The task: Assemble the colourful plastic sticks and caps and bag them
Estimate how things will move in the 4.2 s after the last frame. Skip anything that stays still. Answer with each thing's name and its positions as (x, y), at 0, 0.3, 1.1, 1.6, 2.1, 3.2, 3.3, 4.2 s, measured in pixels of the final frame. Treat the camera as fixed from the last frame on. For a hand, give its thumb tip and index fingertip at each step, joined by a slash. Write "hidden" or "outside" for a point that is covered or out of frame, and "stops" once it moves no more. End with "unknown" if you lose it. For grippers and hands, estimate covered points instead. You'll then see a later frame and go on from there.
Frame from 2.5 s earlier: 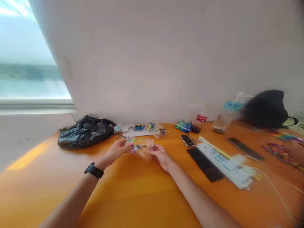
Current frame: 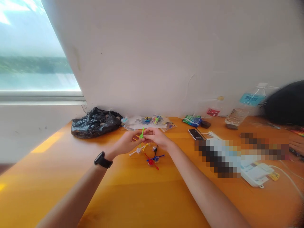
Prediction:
green plastic cap: (142, 136) (139, 134) (137, 140) (136, 143) hidden (134, 145) stops
green plastic stick: (143, 132) (146, 131) (145, 132) (145, 133) (150, 141) stops
white plastic cap: (138, 150) (138, 150) (138, 150) (138, 150) (138, 151) (138, 134) (139, 134) (138, 147)
white plastic stick: (137, 151) (137, 151) (137, 151) (137, 151) (142, 150) (139, 138) (139, 136) (145, 144)
left hand: (146, 139)/(148, 137) (144, 137)/(143, 135) (138, 144)/(137, 143) (137, 145)/(139, 144) (141, 150)/(139, 151) (138, 138)/(138, 137) (139, 139)/(138, 137) (139, 151)/(137, 149)
right hand: (142, 136)/(144, 135) (139, 134)/(142, 135) (138, 142)/(137, 142) (142, 137)/(140, 138) (150, 140)/(147, 139) (138, 137)/(138, 135) (138, 137)/(138, 136) (144, 143)/(146, 143)

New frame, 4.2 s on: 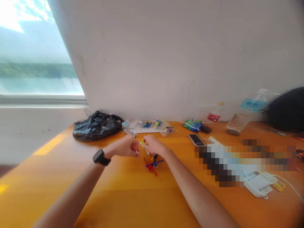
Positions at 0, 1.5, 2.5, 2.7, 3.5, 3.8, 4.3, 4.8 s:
red plastic cap: (150, 167) (137, 140) (134, 158) (134, 159) (130, 160) stops
red plastic stick: (151, 168) (144, 145) (143, 150) stops
blue plastic cap: (155, 165) (155, 165) (155, 165) (155, 165) (157, 164) (148, 155) (142, 134) (140, 142)
blue plastic stick: (156, 163) (156, 163) (156, 163) (156, 163) (157, 162) (149, 153) (143, 131) (144, 139)
left hand: (138, 156)/(137, 154) (140, 145)/(140, 145) (131, 162)/(135, 157) (131, 162)/(135, 158) (131, 161)/(134, 158) (135, 153)/(138, 150) (143, 139)/(141, 138) (138, 143)/(139, 142)
right hand: (143, 148)/(146, 148) (141, 142)/(141, 142) (143, 148)/(144, 148) (147, 156)/(148, 154) (153, 166)/(150, 161) (146, 151)/(147, 151) (142, 137)/(139, 138) unknown

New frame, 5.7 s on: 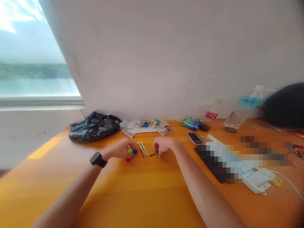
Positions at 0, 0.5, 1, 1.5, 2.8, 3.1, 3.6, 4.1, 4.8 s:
black plastic cap: (157, 154) (156, 145) (141, 135) hidden hidden hidden (137, 156) (135, 154) hidden
black plastic stick: (154, 155) (154, 146) (143, 135) (140, 136) (141, 137) (144, 152) (144, 153) (145, 154) hidden
left hand: (132, 154)/(137, 154) (139, 144)/(141, 143) (144, 144)/(144, 139) (141, 140)/(141, 139) (137, 144)/(139, 144) (137, 155)/(142, 158) (137, 160)/(138, 160) (134, 158)/(137, 156) (130, 154)/(133, 154)
right hand: (160, 160)/(156, 154) (157, 147)/(157, 145) (141, 140)/(143, 140) (140, 138)/(138, 138) (138, 142)/(140, 144) (141, 148)/(142, 147) (138, 151)/(139, 147) (141, 153)/(140, 150) (136, 158)/(137, 157)

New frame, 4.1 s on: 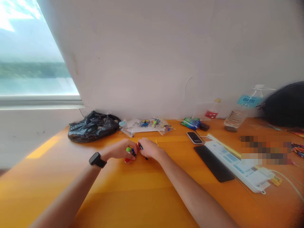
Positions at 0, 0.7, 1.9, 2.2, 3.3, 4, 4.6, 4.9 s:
yellow plastic cap: hidden hidden (142, 137) (139, 136) (136, 160) (133, 162) (133, 161) hidden
yellow plastic stick: (157, 143) (157, 143) (142, 136) (139, 138) (142, 148) (141, 147) (141, 147) (140, 149)
left hand: (134, 158)/(136, 156) (129, 154)/(132, 154) (143, 144)/(143, 136) (140, 139)/(141, 138) (135, 165)/(140, 166) (134, 162)/(138, 157) (138, 153)/(139, 146) (135, 159)/(138, 146)
right hand: (140, 152)/(139, 150) (135, 157)/(136, 157) (141, 139)/(144, 138) (137, 137)/(139, 135) (140, 149)/(142, 146) (140, 154)/(140, 150) (139, 148)/(139, 147) (141, 158)/(140, 146)

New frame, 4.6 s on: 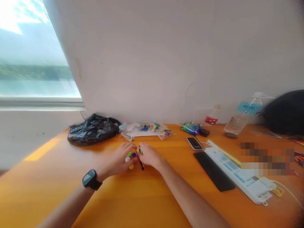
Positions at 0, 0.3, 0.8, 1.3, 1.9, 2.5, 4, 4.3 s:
clear plastic bag: (164, 132) (164, 132) (164, 132) (161, 129) (149, 138) (156, 157) hidden hidden
blue plastic cap: (133, 155) (133, 153) (132, 150) (132, 147) hidden hidden hidden hidden
black plastic stick: (142, 164) (140, 158) (135, 160) (130, 162) stops
yellow plastic stick: (141, 151) (139, 153) (135, 155) (131, 158) stops
white plastic cap: hidden hidden hidden hidden (142, 145) (146, 155) (161, 164) (162, 164)
white plastic stick: hidden hidden hidden hidden (143, 149) (150, 157) (160, 164) (160, 164)
blue plastic cap: hidden hidden hidden hidden (150, 144) (152, 160) (158, 162) (158, 162)
blue plastic stick: hidden hidden hidden hidden (155, 141) hidden (159, 164) (159, 164)
red stick with cap: hidden hidden hidden hidden (143, 140) (152, 154) hidden hidden
green stick with cap: hidden hidden hidden hidden (148, 131) (158, 158) hidden hidden
black stick with cap: hidden hidden hidden hidden (150, 134) (161, 162) hidden hidden
left hand: (137, 157)/(138, 150) (134, 164)/(137, 150) (133, 156)/(135, 145) (129, 150)/(132, 141) (141, 141)/(141, 136) (147, 145)/(146, 150) (138, 159)/(141, 148) (138, 159)/(139, 149)
right hand: (138, 153)/(138, 151) (140, 162)/(139, 150) (127, 165)/(133, 148) (160, 129)/(155, 131) (156, 126)/(159, 125) (169, 152)/(171, 157) (162, 166)/(158, 167) (164, 163)/(160, 166)

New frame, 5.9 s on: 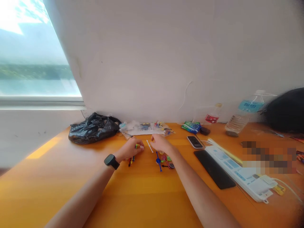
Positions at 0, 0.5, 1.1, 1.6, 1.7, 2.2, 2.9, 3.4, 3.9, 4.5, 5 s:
blue plastic cap: (158, 161) (157, 156) (145, 137) (142, 141) (143, 146) (140, 156) (140, 151) stops
blue plastic stick: (159, 162) (159, 159) (146, 135) (148, 137) (149, 141) (148, 144) (149, 148) stops
yellow plastic stick: hidden hidden hidden hidden hidden hidden (159, 146) (148, 129) (147, 135) (145, 134) (149, 135)
yellow plastic cap: (161, 152) hidden hidden hidden hidden hidden hidden (147, 132) (146, 135) (143, 135) (140, 137)
left hand: (142, 148)/(143, 149) (145, 141)/(145, 141) (147, 140)/(147, 137) (145, 145)/(145, 144) (144, 150)/(144, 149) (140, 159)/(141, 157) (143, 146)/(145, 143) (146, 134)/(149, 130) (144, 133)/(149, 130) (145, 137)/(146, 137) (141, 143)/(141, 143)
right hand: (151, 146)/(153, 145) (154, 159)/(156, 155) (147, 137)/(147, 137) (147, 140)/(148, 142) (148, 143)/(150, 144) (149, 148)/(148, 147) (162, 152)/(162, 148) (147, 132)/(145, 131) (144, 129)/(145, 131) (144, 136)/(143, 134) (145, 138)/(147, 141)

